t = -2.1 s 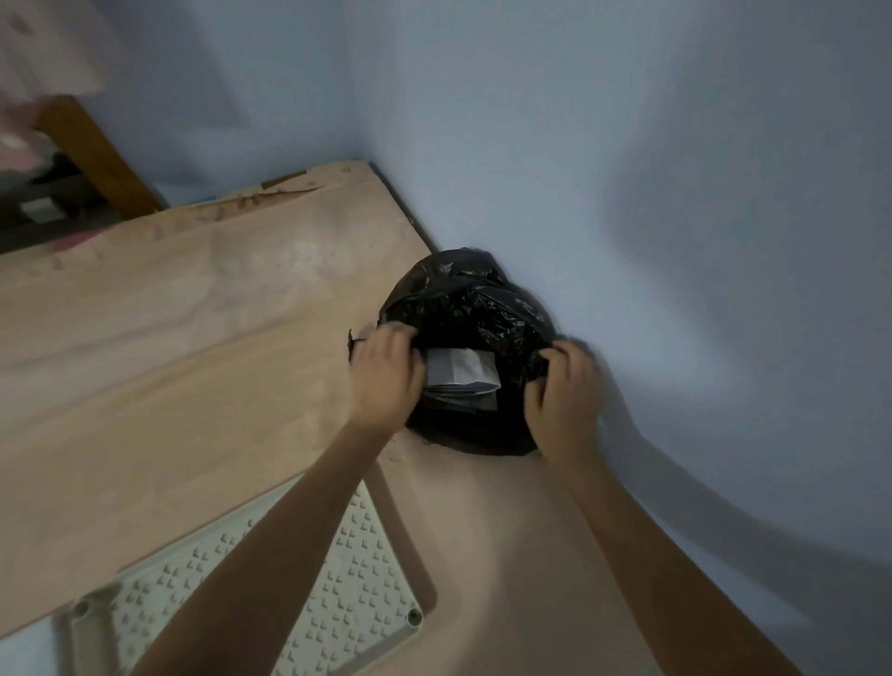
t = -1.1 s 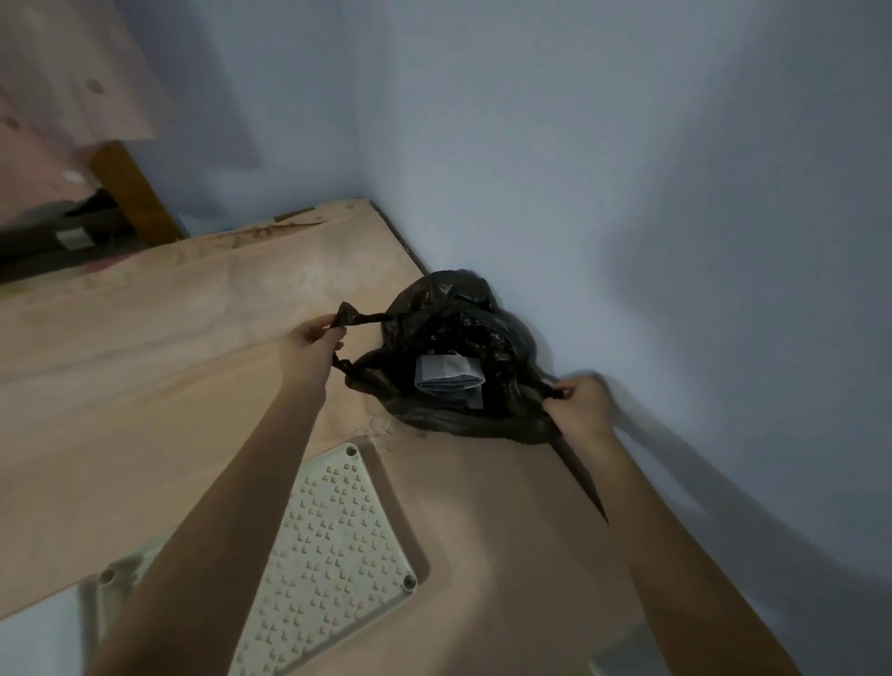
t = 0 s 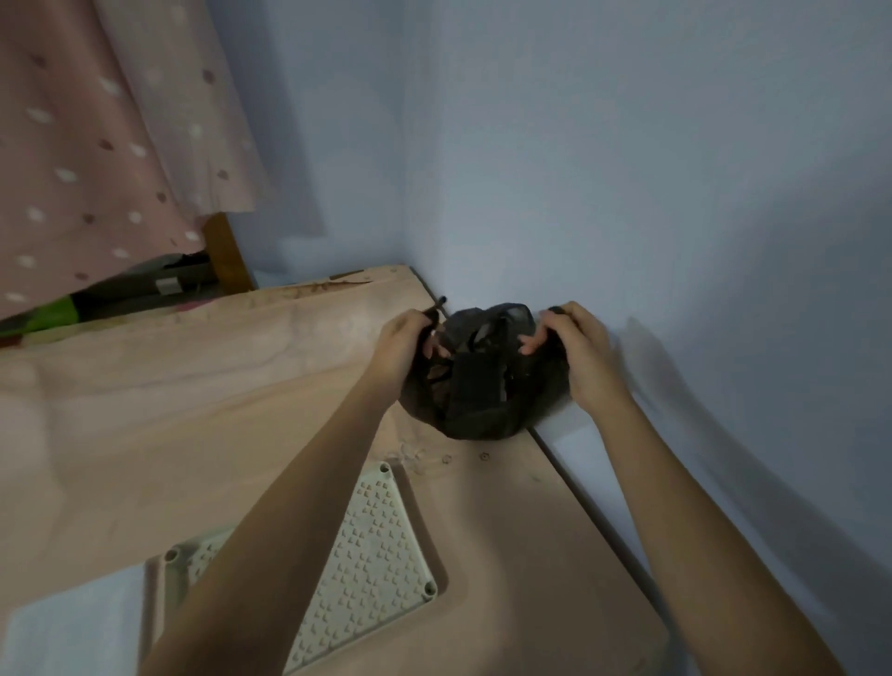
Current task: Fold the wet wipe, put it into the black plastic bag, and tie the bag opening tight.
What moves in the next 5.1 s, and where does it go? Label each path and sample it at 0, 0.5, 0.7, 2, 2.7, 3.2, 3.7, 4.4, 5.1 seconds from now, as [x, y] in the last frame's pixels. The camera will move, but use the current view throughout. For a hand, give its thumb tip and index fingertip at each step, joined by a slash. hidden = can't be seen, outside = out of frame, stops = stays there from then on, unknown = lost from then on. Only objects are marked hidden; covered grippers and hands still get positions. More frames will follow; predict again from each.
black plastic bag: [484, 374] [475, 402] [471, 406] [477, 398] [475, 405] [479, 394] [477, 393] [474, 393] [481, 383]
left hand: [424, 319]/[438, 331] [474, 333]/[499, 357] [483, 341]/[492, 377] [491, 413]/[482, 404] [491, 389]/[497, 388] [450, 378]/[445, 374] [401, 385]/[397, 388] [366, 393]/[365, 399] [445, 363]/[437, 332]
right hand: [540, 317]/[540, 330] [489, 333]/[480, 355] [464, 352]/[460, 364] [493, 369]/[494, 382] [491, 394]/[487, 381] [515, 395]/[511, 399] [554, 415]/[552, 433] [588, 439]/[580, 461] [529, 380]/[533, 357]

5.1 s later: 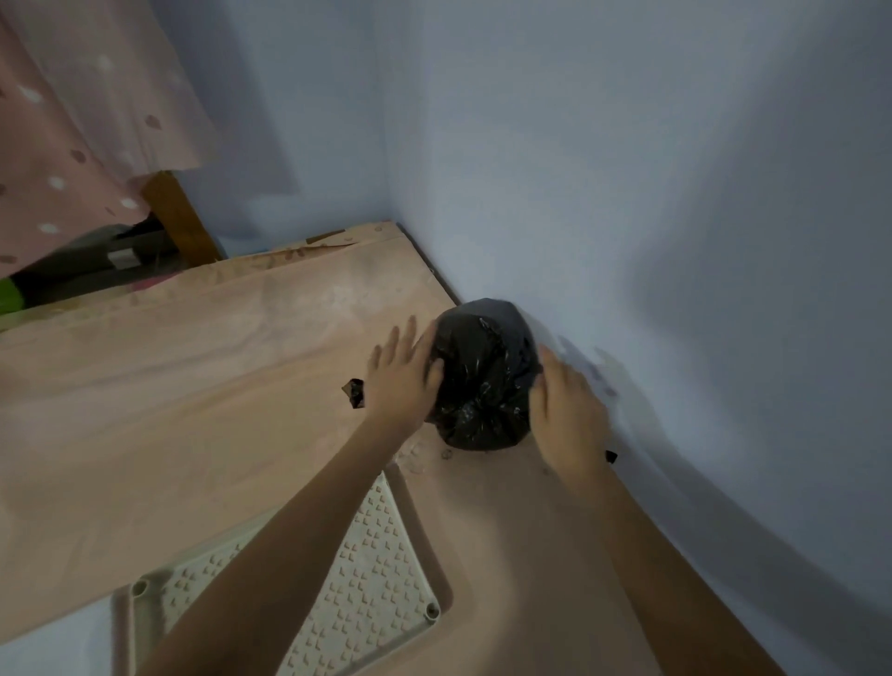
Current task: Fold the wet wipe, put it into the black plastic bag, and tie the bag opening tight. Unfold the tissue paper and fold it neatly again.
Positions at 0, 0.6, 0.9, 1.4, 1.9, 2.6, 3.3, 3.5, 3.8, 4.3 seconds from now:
black plastic bag: [482, 374] [472, 380] [470, 380] [479, 376] [466, 367] [469, 343] stops
left hand: [439, 355]/[429, 316] [466, 385]/[464, 355] [457, 383]/[452, 360] [472, 392]/[467, 353] [458, 431]/[478, 384] [456, 448]/[454, 405] [316, 618]/[311, 591] outside outside outside
right hand: [541, 375]/[545, 345] [477, 390]/[480, 365] [471, 389]/[471, 367] [493, 401]/[495, 361] [501, 458]/[505, 414] [462, 451]/[475, 413] [370, 607]/[371, 572] outside/[286, 654] outside outside

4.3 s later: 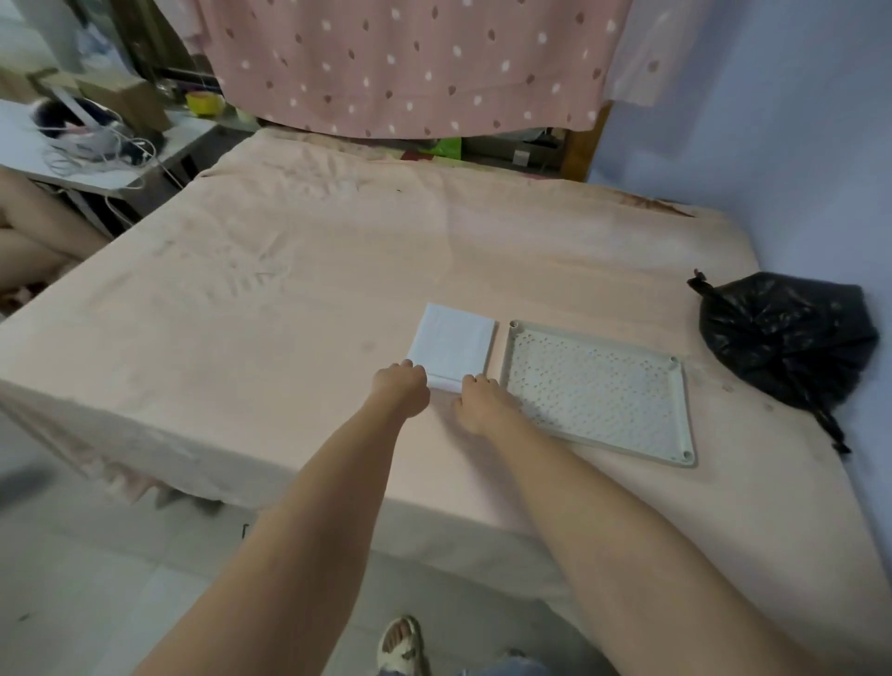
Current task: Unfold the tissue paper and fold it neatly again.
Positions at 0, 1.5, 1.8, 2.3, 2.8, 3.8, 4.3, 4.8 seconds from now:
white and grey tissue pad: [452, 346] [443, 361] [398, 346] [339, 336] [338, 348] [328, 350] [340, 339] [340, 343]
left hand: [415, 380]/[410, 373] [415, 343]/[403, 344] [357, 328]/[355, 326] [290, 319]/[284, 312] [293, 330]/[282, 326] [277, 328]/[293, 327] [295, 284]/[303, 288] [308, 272]/[308, 277]
right hand: [461, 392]/[469, 384] [460, 348]/[482, 340] [400, 331]/[422, 332] [337, 325]/[352, 320] [343, 342]/[358, 336] [332, 356]/[331, 334] [350, 294]/[354, 288] [358, 297]/[365, 301]

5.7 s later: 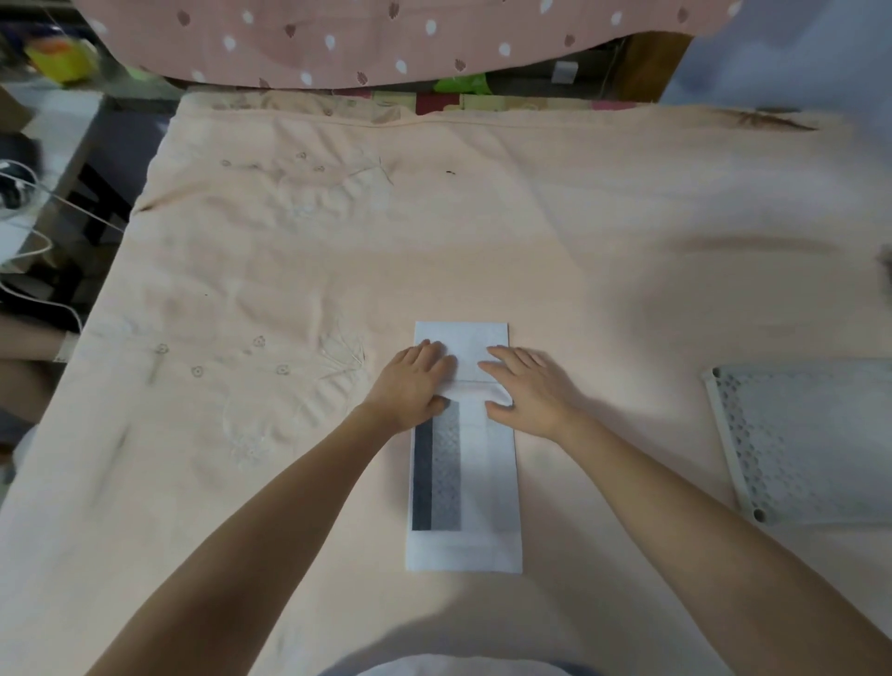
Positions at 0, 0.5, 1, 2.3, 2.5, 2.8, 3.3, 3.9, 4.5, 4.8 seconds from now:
white and grey tissue pad: [463, 446] [466, 440] [463, 407] [463, 412] [461, 414] [462, 414] [525, 411] [545, 414] stops
left hand: [429, 406]/[440, 366] [431, 314]/[433, 315] [438, 298]/[414, 273] [492, 363]/[459, 338] [479, 347]/[463, 346] [500, 326]/[489, 332] [618, 326]/[605, 331] [664, 361]/[651, 364] [658, 393]/[648, 382] [591, 385]/[596, 380]
right hand: [490, 398]/[482, 356] [497, 343]/[492, 323] [493, 303]/[509, 299] [470, 433]/[477, 448] [466, 424]/[470, 437] [491, 413]/[499, 414] [622, 422]/[633, 432] [687, 445]/[685, 435] [675, 484]/[702, 471] [655, 463]/[665, 455]

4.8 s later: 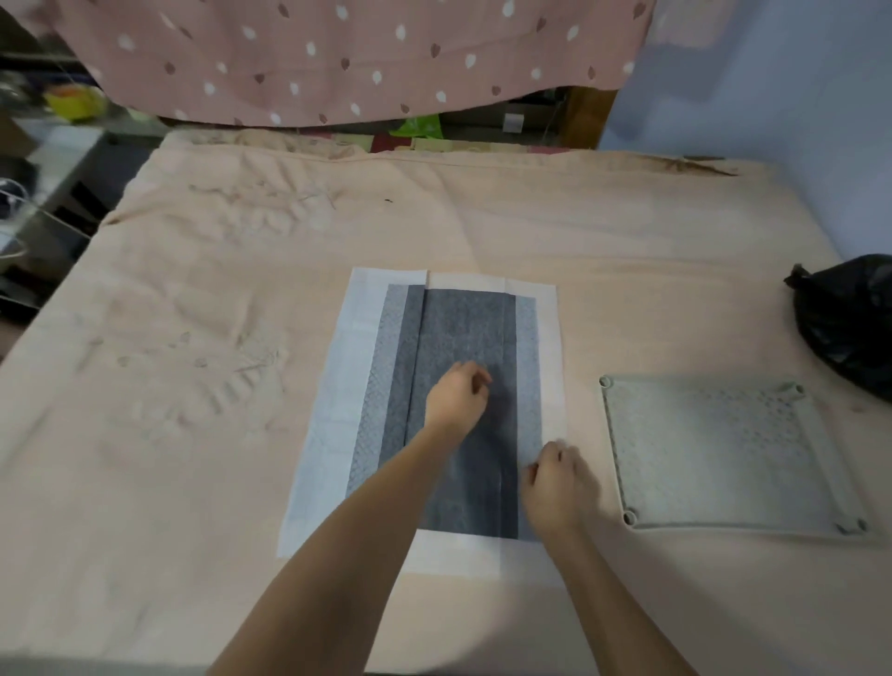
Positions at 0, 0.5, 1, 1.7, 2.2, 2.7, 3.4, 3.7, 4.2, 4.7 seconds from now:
white and grey tissue pad: [436, 415] [443, 416] [435, 412] [428, 414] [393, 414] [339, 413] [319, 395] [326, 395] [327, 404] [338, 407]
left hand: [478, 384]/[485, 380] [350, 392]/[330, 383] [369, 386]/[357, 394] [369, 348]/[361, 351] [274, 329]/[267, 333] [189, 348]/[182, 350] [151, 377]/[149, 367] [215, 449]/[230, 413] [238, 517]/[252, 448] [293, 542]/[316, 490]
right hand: [535, 462]/[550, 456] [358, 459]/[382, 440] [324, 449]/[360, 433] [325, 415]/[346, 415] [218, 415]/[238, 412] [136, 424]/[155, 420] [145, 445]/[165, 431] [238, 472]/[268, 430] [366, 549]/[397, 497] [397, 579]/[399, 530]

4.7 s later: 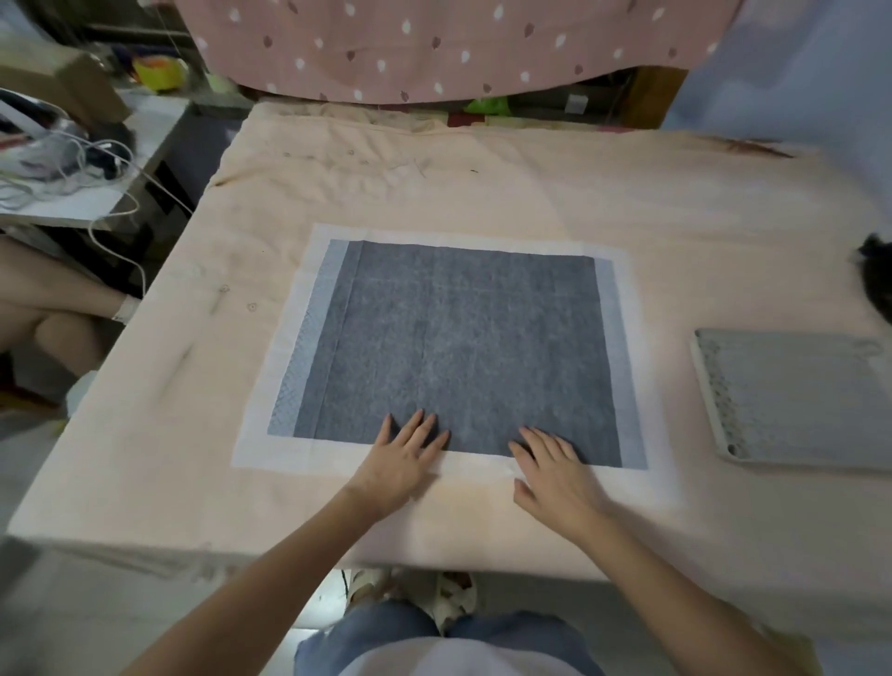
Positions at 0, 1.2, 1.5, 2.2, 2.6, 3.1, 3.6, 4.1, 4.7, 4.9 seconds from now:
white and grey tissue pad: [463, 348] [446, 361] [444, 364] [456, 335] [455, 305] [465, 238] [437, 369] [451, 355] [445, 320] [445, 320]
left hand: [428, 465]/[445, 422] [331, 465]/[334, 472] [333, 424]/[329, 433] [295, 229]/[305, 239] [247, 159]/[261, 168] outside [330, 123]/[329, 122] [376, 240]/[377, 217] [415, 380]/[413, 351] [416, 367]/[415, 339]
right hand: [523, 500]/[521, 459] [564, 501]/[555, 475] [577, 468]/[567, 450] [660, 313]/[644, 296] [719, 254]/[692, 243] outside [607, 167]/[597, 171] [564, 265]/[563, 245] [496, 380]/[506, 357] [499, 364]/[507, 343]

